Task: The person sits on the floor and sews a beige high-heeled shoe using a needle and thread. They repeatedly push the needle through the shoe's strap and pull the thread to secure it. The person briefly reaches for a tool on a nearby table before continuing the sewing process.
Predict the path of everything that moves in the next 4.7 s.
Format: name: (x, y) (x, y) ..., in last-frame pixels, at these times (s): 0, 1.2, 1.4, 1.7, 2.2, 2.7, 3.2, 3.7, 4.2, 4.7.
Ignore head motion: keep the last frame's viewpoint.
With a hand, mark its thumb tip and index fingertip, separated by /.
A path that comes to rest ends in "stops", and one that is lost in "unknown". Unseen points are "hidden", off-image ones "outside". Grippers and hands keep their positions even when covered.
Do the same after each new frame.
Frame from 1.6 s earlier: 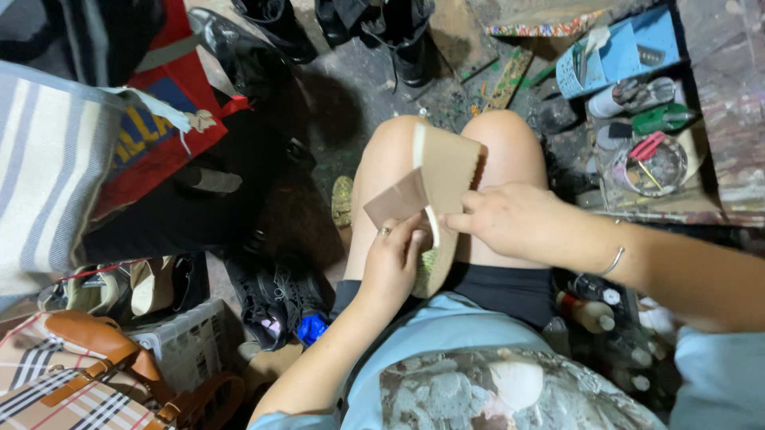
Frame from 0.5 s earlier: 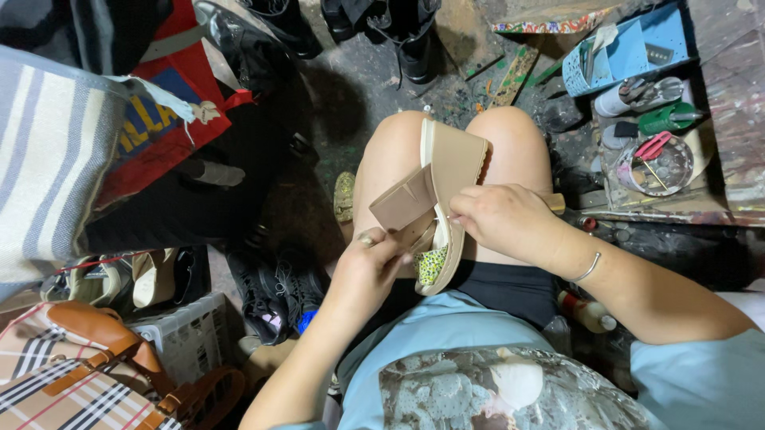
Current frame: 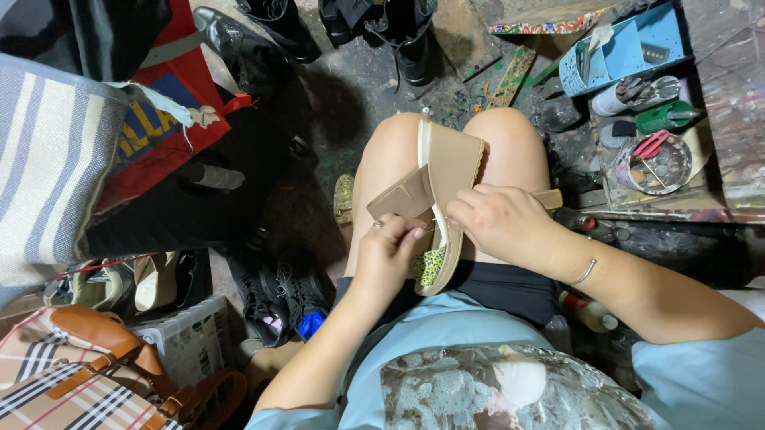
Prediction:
wooden-handled stitching awl: (543, 201) (538, 193) (542, 187) (561, 181) (582, 202) (555, 203) (533, 246) (551, 221) (571, 193) (593, 162)
thin beige sewing thread: (424, 229) (433, 226) (435, 226) (445, 222) (464, 214) (458, 215) (460, 214) (456, 207) (448, 219) (469, 196)
left hand: (418, 233)/(418, 228) (436, 233)/(434, 214) (437, 234)/(436, 214) (435, 232)/(435, 211) (423, 232)/(431, 212) (423, 233)/(429, 215) (435, 233)/(437, 227) (432, 232)/(439, 223) (421, 242)/(423, 230) (419, 243)/(420, 232)
right hand: (459, 224)/(462, 217) (466, 223)/(462, 216) (476, 222)/(469, 215) (485, 213)/(474, 211) (478, 253)/(476, 197) (461, 218)/(468, 210) (467, 208)/(467, 211) (458, 187)/(462, 180) (464, 220)/(456, 217) (506, 160)/(504, 156)

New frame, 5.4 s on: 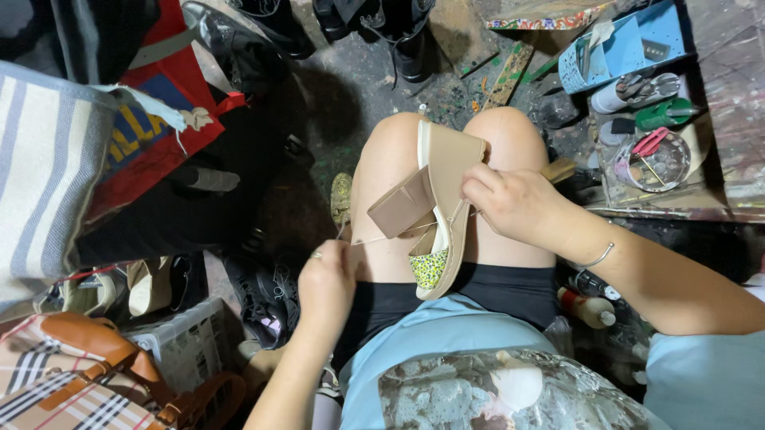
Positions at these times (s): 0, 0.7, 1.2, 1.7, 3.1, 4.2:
wooden-handled stitching awl: (552, 173) (533, 178) (543, 180) hidden (484, 207) (471, 206)
thin beige sewing thread: (388, 236) (367, 241) (370, 224) (492, 208) hidden hidden
left hand: (350, 255)/(345, 251) (322, 220)/(328, 230) (327, 216)/(332, 222) (384, 267)/(386, 264) (443, 253)/(434, 217) (430, 253)/(433, 216)
right hand: (477, 200)/(476, 197) (459, 207)/(456, 205) (469, 209)/(465, 207) (553, 171)/(563, 158) (519, 205)/(459, 208) (488, 210)/(436, 215)

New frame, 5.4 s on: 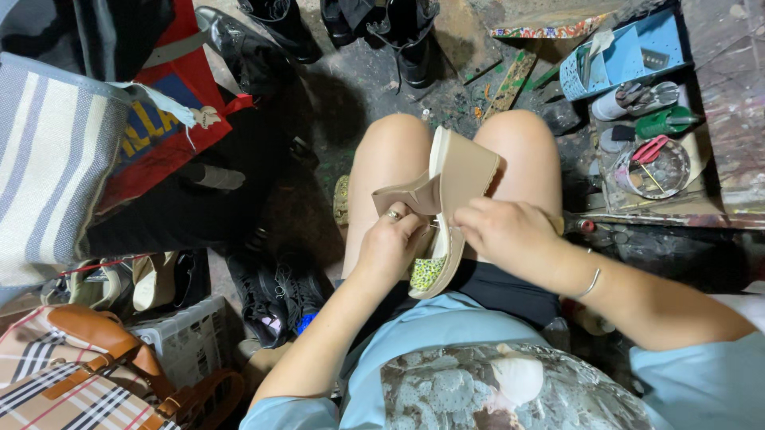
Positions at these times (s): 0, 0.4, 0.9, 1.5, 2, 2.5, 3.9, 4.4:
wooden-handled stitching awl: (555, 223) (555, 224) (545, 211) (544, 207) (553, 200) (625, 187) hidden (653, 147)
thin beige sewing thread: hidden (424, 242) (429, 226) (435, 226) (439, 225) (475, 202) (461, 220) (488, 193)
left hand: (427, 229)/(422, 225) (408, 256)/(408, 257) (428, 224)/(427, 218) (432, 233)/(423, 223) (435, 228)/(426, 222) (433, 227)/(428, 222) (414, 253)/(424, 244) (415, 257)/(424, 246)
right hand: (465, 232)/(465, 226) (466, 225)/(472, 220) (466, 226)/(469, 222) (476, 223)/(471, 218) (475, 223)/(471, 218) (528, 195)/(521, 195) (470, 231)/(470, 224) (541, 137)/(543, 135)

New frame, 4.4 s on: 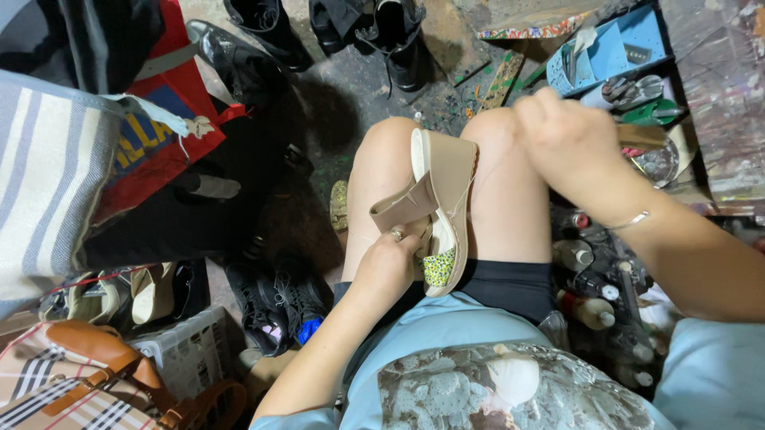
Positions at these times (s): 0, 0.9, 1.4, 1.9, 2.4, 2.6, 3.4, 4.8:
wooden-handled stitching awl: (633, 137) (533, 182) (530, 184) (568, 195) (502, 200) (476, 202) (472, 200) (532, 190)
thin beige sewing thread: (478, 191) (364, 228) (384, 225) (452, 217) (452, 214) (452, 214) (452, 214) hidden
left hand: (410, 259)/(418, 247) (308, 228)/(317, 237) (304, 200)/(313, 212) (313, 209)/(318, 214) (447, 253)/(427, 217) (448, 249)/(431, 215) stops
right hand: (525, 133)/(527, 130) (458, 205)/(457, 201) (457, 212)/(458, 212) (483, 213)/(481, 206) (495, 196)/(476, 180) (497, 198)/(453, 191) (503, 197)/(449, 203) (466, 223)/(443, 205)

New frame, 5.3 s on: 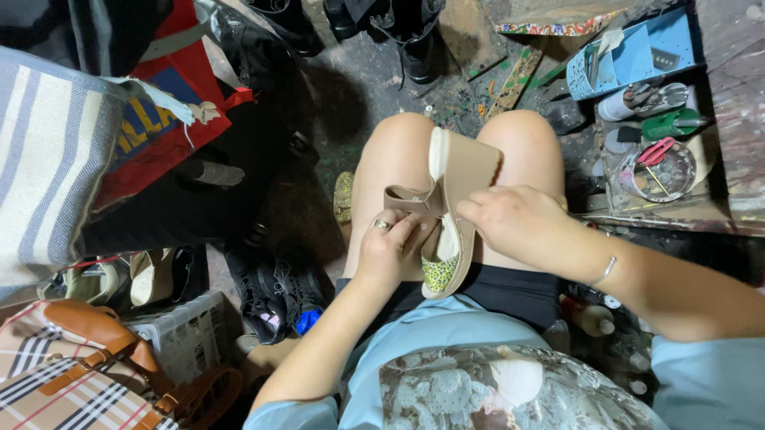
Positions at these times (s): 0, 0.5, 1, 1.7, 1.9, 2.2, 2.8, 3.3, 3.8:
beige wedge sandal: (449, 203) (450, 203) (447, 195) (456, 221) (452, 217) (447, 214) (452, 206) stops
wooden-handled stitching awl: (559, 204) (558, 212) (552, 206) (556, 241) (554, 241) (550, 230) (546, 217) (558, 206) (551, 196)
thin beige sewing thread: hidden hidden hidden (424, 237) (418, 243) hidden hidden hidden (437, 222)
left hand: (421, 228)/(420, 216) (424, 227)/(421, 223) (422, 224)/(445, 210) (407, 246)/(414, 236) (388, 257)/(390, 260) (419, 236)/(423, 229) (437, 231)/(435, 222) (428, 225)/(432, 215) (430, 223)/(433, 213)
right hand: (481, 220)/(472, 215) (465, 219)/(472, 212) (460, 204)/(467, 201) (474, 233)/(463, 223) (472, 232)/(466, 226) (470, 232)/(464, 226) (471, 229)/(467, 222) (479, 223)/(476, 220) (475, 222)/(472, 216)

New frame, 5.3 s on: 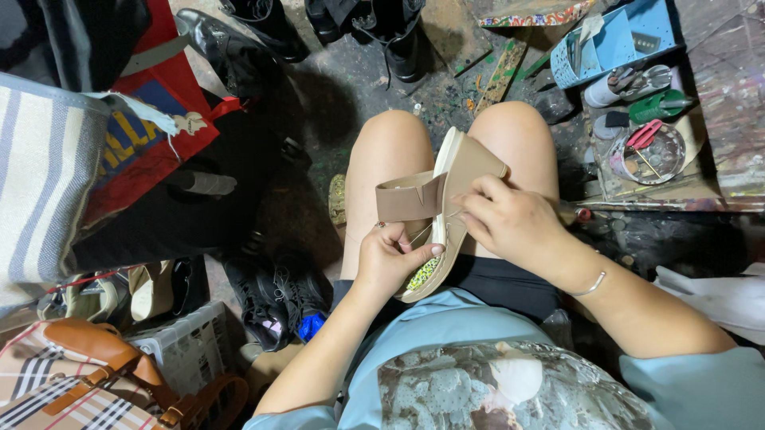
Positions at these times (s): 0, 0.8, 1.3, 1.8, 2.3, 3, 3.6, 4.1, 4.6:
wooden-handled stitching awl: (562, 213) hidden hidden hidden hidden hidden (542, 195) (532, 192) (545, 206)
thin beige sewing thread: (458, 217) (416, 229) (395, 234) (362, 236) (479, 205) (447, 224) hidden hidden hidden
left hand: (439, 250)/(399, 258) (435, 232)/(430, 237) (360, 245)/(358, 251) (297, 242)/(293, 251) (433, 252)/(417, 223) (441, 253)/(433, 219) (439, 252)/(432, 218) (421, 239)/(425, 220) (428, 235)/(417, 229)
right hand: (463, 219)/(464, 208) (499, 224)/(495, 215) (459, 200)/(420, 179) (459, 203)/(422, 181) (515, 179)/(511, 171) (502, 218)/(450, 211) (472, 226)/(450, 212) (463, 222)/(455, 219) (458, 217)/(460, 211)

